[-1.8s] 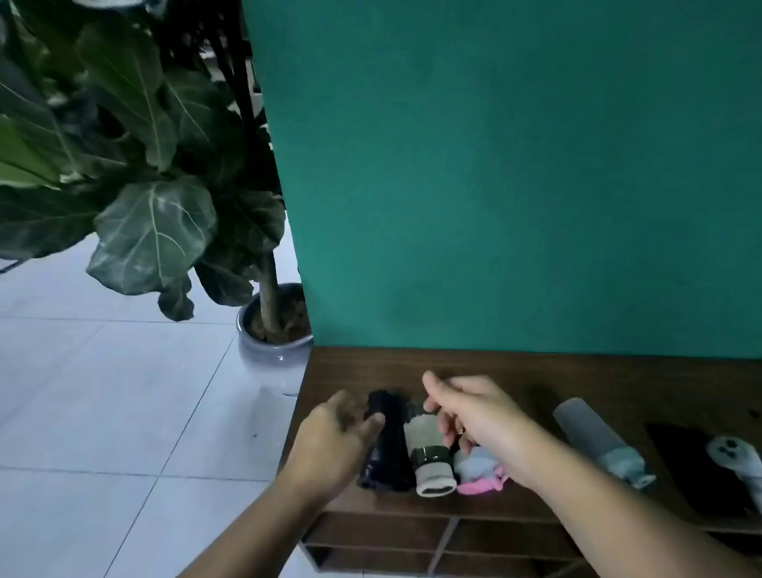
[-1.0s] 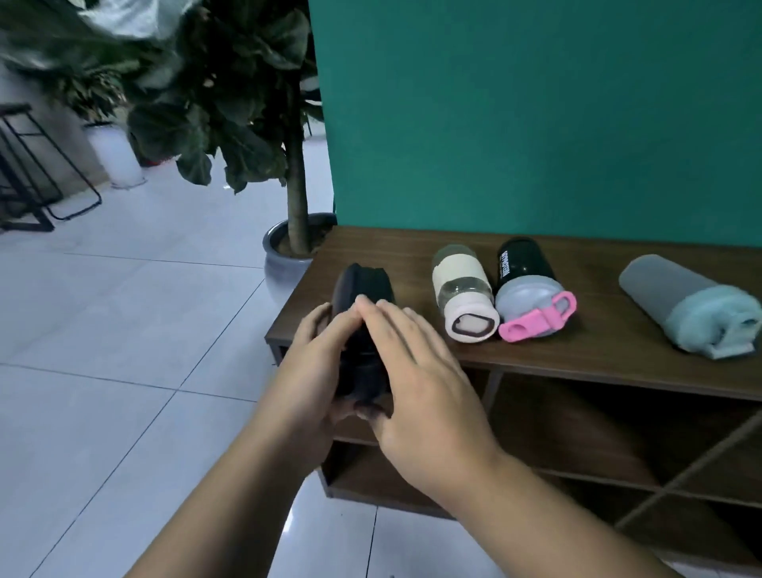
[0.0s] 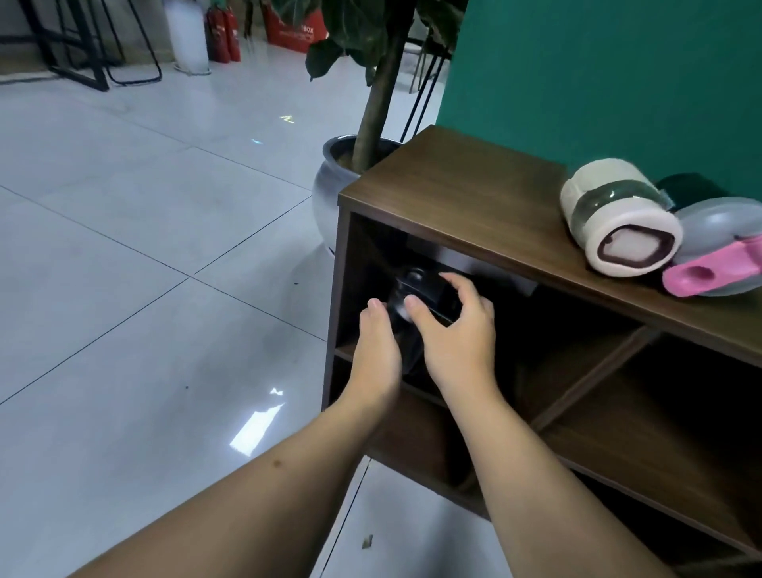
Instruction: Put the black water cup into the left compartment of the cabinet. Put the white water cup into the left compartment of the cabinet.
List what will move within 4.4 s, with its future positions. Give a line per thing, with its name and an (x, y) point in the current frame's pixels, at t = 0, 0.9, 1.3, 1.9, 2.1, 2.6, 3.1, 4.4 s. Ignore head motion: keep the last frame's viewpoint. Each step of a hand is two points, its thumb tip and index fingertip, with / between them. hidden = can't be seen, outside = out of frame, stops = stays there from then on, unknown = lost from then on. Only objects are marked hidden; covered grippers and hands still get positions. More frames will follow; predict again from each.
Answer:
glass bottle with white sleeve and lid: (617, 216) (617, 216) (617, 216) (617, 216) (617, 216) (593, 191) (525, 332) (481, 333)
left hand: (369, 281)/(383, 302) (354, 308)/(388, 317) (362, 299)/(385, 308) (480, 259)/(523, 282) (499, 195)/(520, 210) (529, 176)/(565, 192) (509, 317)/(528, 325) (437, 321)/(468, 330)
right hand: (411, 299)/(439, 273) (405, 308)/(423, 261) (410, 308)/(429, 248) (533, 260)/(545, 221) (580, 253)/(622, 178) (584, 218)/(586, 154) (525, 370)/(499, 298) (466, 322)/(484, 285)

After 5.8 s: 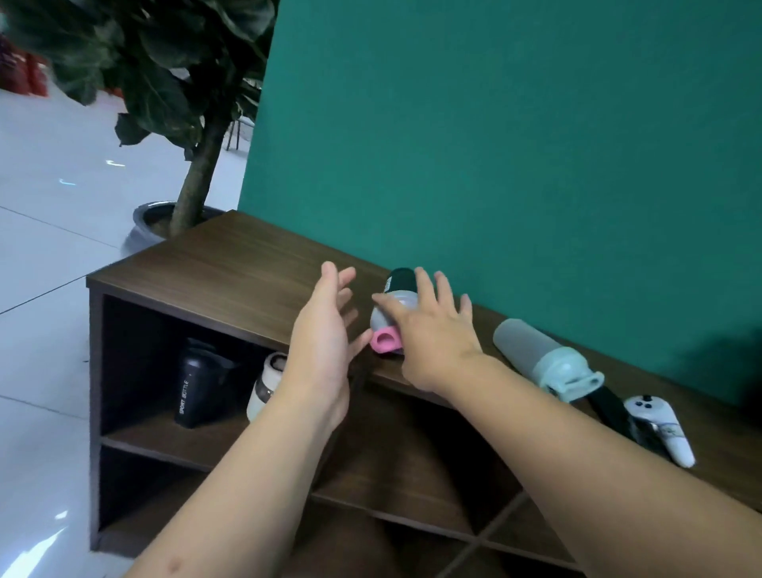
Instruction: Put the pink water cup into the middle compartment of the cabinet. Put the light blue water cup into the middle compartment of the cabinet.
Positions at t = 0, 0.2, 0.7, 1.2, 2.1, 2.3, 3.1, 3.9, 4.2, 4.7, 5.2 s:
dark shaker with pink cap: (396, 307) (398, 309) (420, 365) (395, 480) (389, 429) (390, 428) (397, 428) stops
translucent shaker with light blue lid: (543, 358) (543, 358) (543, 358) (543, 358) (543, 358) (543, 358) (543, 358) (535, 360) (535, 356) (520, 513) (453, 480)
left hand: (325, 266)/(356, 266) (347, 265)/(368, 272) (394, 323)/(449, 343) (383, 441)/(417, 471) (391, 412)/(411, 428) (385, 407)/(402, 423) (376, 413)/(390, 423) (507, 389)/(491, 395) (516, 390)/(503, 398) (516, 462)/(523, 495) (428, 484)/(447, 491)
right hand: (413, 351)/(376, 283) (406, 346)/(376, 294) (423, 417)/(395, 324) (377, 487)/(386, 406) (387, 439)/(395, 388) (388, 433)/(398, 391) (409, 434)/(411, 401) (528, 388)/(564, 337) (537, 388)/(559, 344) outside/(549, 474) (453, 482)/(499, 449)

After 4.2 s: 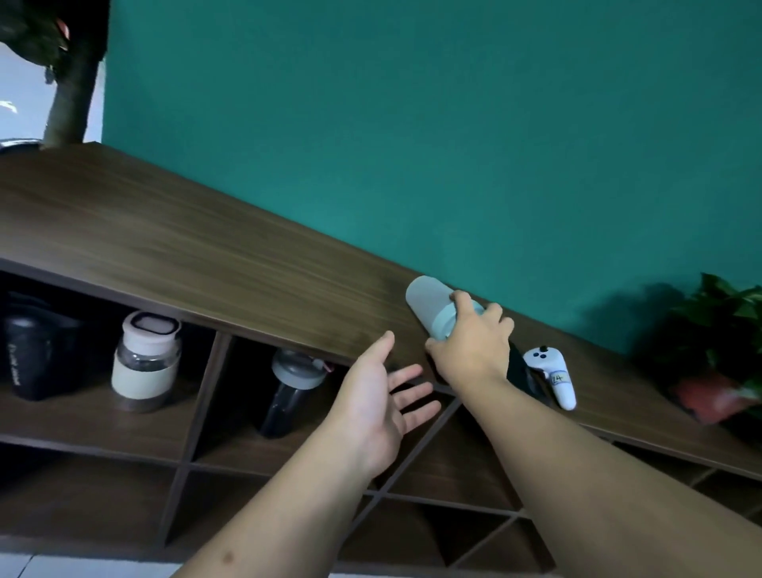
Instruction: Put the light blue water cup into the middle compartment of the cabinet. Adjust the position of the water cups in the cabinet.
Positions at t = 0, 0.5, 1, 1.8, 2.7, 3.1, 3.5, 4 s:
translucent shaker with light blue lid: (441, 310) (397, 466) (349, 437) (339, 420) (347, 405) stops
left hand: (397, 338)/(393, 349) (382, 409)/(395, 443) (316, 442)/(338, 447) (330, 422)/(351, 426) (333, 403)/(357, 418) (333, 399)/(358, 412) (284, 423)/(299, 429) (271, 394)/(295, 405)
right hand: (431, 338)/(456, 294) (393, 557)/(403, 418) (332, 437)/(388, 401) (342, 440)/(361, 379) (338, 430)/(359, 417) (339, 421)/(360, 412) (312, 443)/(315, 426) (288, 429)/(316, 394)

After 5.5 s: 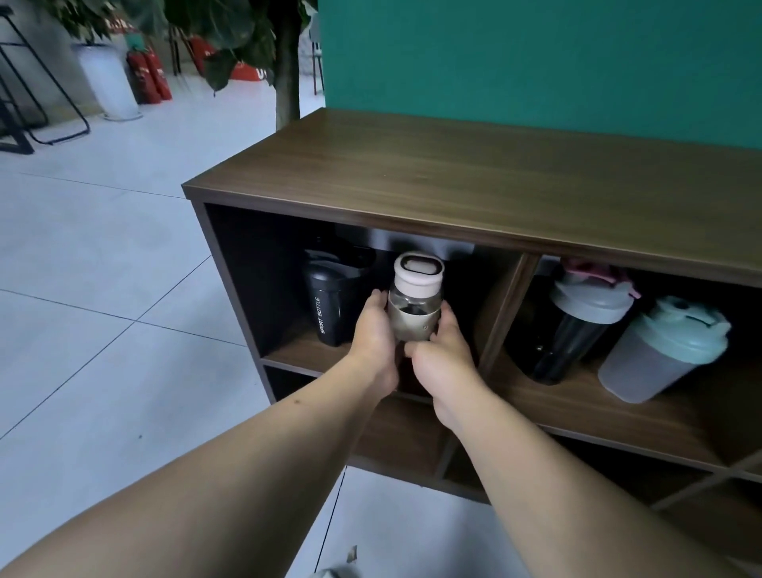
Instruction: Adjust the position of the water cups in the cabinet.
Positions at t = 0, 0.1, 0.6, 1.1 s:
left hand: (380, 299)/(410, 309) (380, 303)/(409, 312) (306, 295)/(318, 296) (312, 288)/(340, 289)
right hand: (409, 364)/(433, 300) (408, 362)/(436, 301) (340, 344)/(359, 303) (332, 331)/(354, 292)

